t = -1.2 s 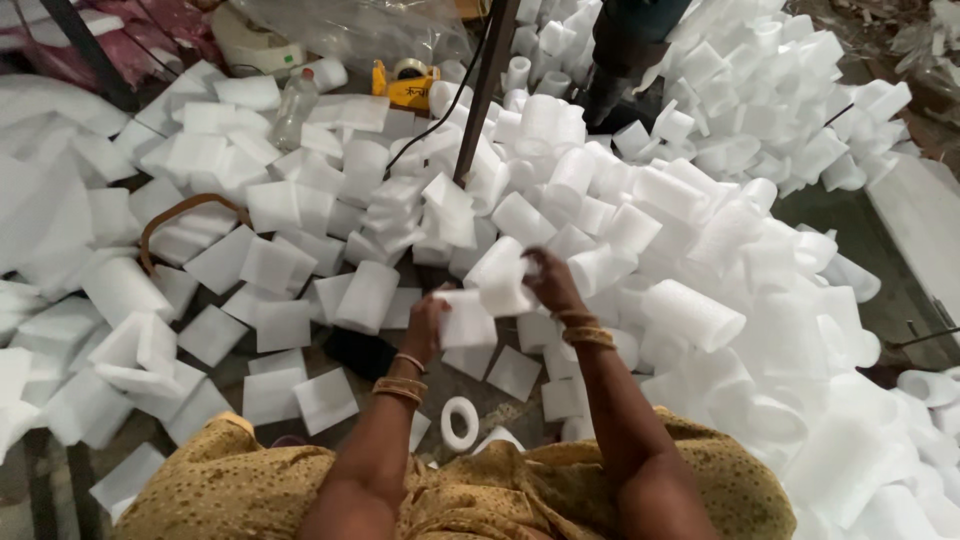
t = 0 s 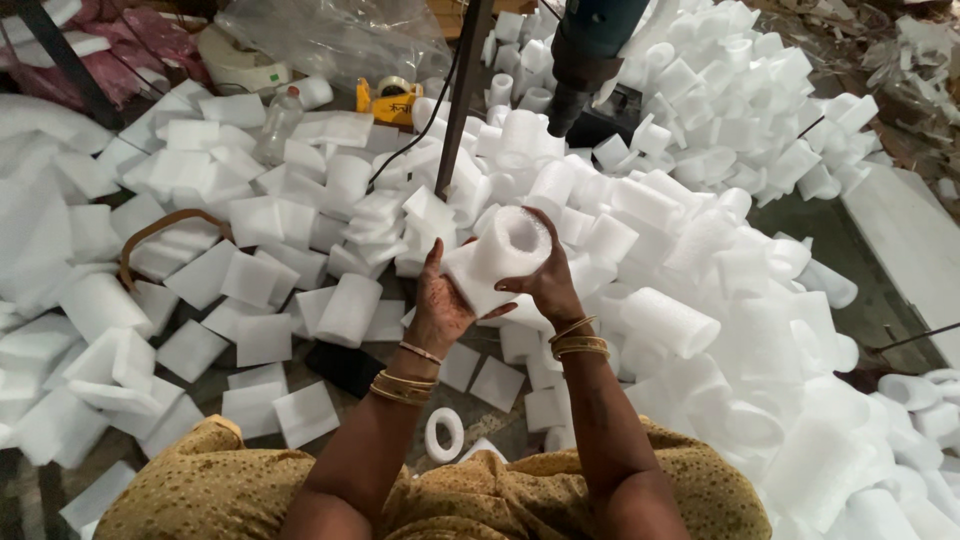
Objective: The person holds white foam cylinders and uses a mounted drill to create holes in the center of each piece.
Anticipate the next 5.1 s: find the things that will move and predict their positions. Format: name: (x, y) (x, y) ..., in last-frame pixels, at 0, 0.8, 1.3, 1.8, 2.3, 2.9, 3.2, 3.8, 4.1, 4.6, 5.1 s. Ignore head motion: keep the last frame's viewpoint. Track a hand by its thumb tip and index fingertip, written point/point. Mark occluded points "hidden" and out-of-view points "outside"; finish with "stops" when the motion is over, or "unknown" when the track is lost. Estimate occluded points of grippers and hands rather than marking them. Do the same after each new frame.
white hollow foam cylinder: (507, 252) (510, 246) (532, 200) (538, 157) (540, 165) (503, 231) (500, 258) (567, 401) (549, 319) (517, 350) (519, 345)
white foam square: (468, 279) (474, 265) (496, 219) (499, 184) (501, 185) (465, 239) (465, 259) (506, 407) (506, 309) (478, 349) (484, 340)
left hand: (437, 241)/(481, 239) (461, 230)/(489, 230) (485, 187)/(515, 184) (485, 153)/(515, 146) (485, 155)/(514, 149) (433, 198)/(459, 173) (440, 231)/(456, 189) (521, 455)/(517, 358) (503, 310)/(508, 242) (481, 290)/(510, 254) (474, 265)/(520, 258)
right hand: (493, 290)/(521, 209) (501, 269)/(523, 212) (527, 210)/(548, 167) (534, 169)/(557, 119) (533, 176)/(558, 133) (498, 270)/(518, 192) (499, 275)/(510, 219) (571, 437)/(577, 385) (546, 367)/(560, 314) (516, 384)/(531, 324) (510, 382)/(512, 366)

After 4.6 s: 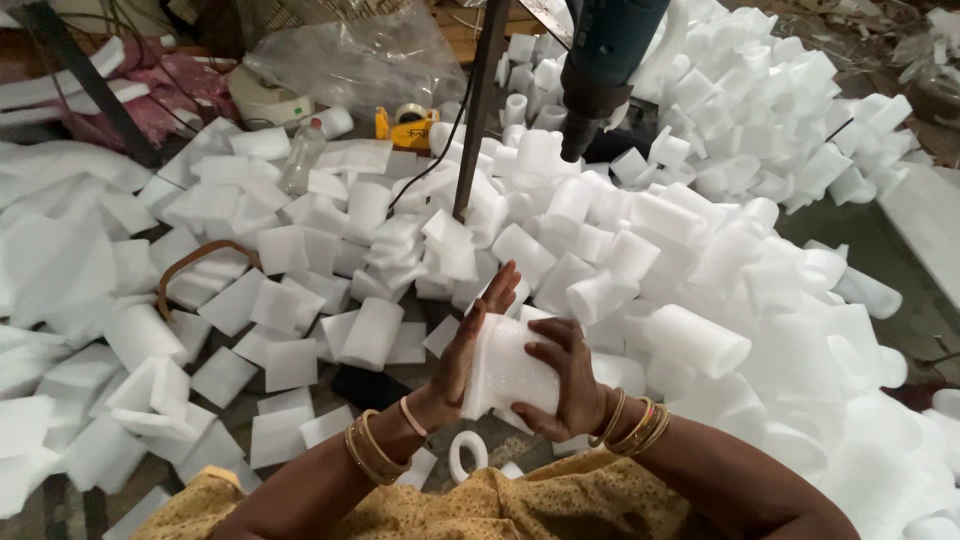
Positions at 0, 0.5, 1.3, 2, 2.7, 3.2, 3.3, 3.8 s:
white hollow foam cylinder: (519, 368) (522, 362) (546, 330) (524, 356) hidden hidden hidden hidden
white foam square: (478, 368) (486, 357) (504, 333) (484, 355) hidden hidden hidden hidden
white hollow foam cylinder: (468, 456) (468, 456) (468, 456) (468, 456) (468, 456) (468, 456) (460, 437) (461, 410)
white foam square: (417, 468) (417, 468) (417, 468) (417, 468) (417, 468) (417, 468) (417, 468) (421, 446)
left hand: (479, 306)/(510, 267) (473, 280)/(523, 270) (510, 293)/(531, 270) (478, 305)/(490, 306) (414, 329)/(404, 326) (428, 399)/(416, 396) (423, 407)/(409, 405) (421, 448)/(403, 412)
right hand: (520, 402)/(533, 341) (514, 401)/(514, 385) (539, 369)/(557, 311) (539, 403)/(518, 333) (569, 274)/(584, 256) (469, 437)/(459, 414) (467, 424)/(464, 411) (471, 367)/(472, 364)

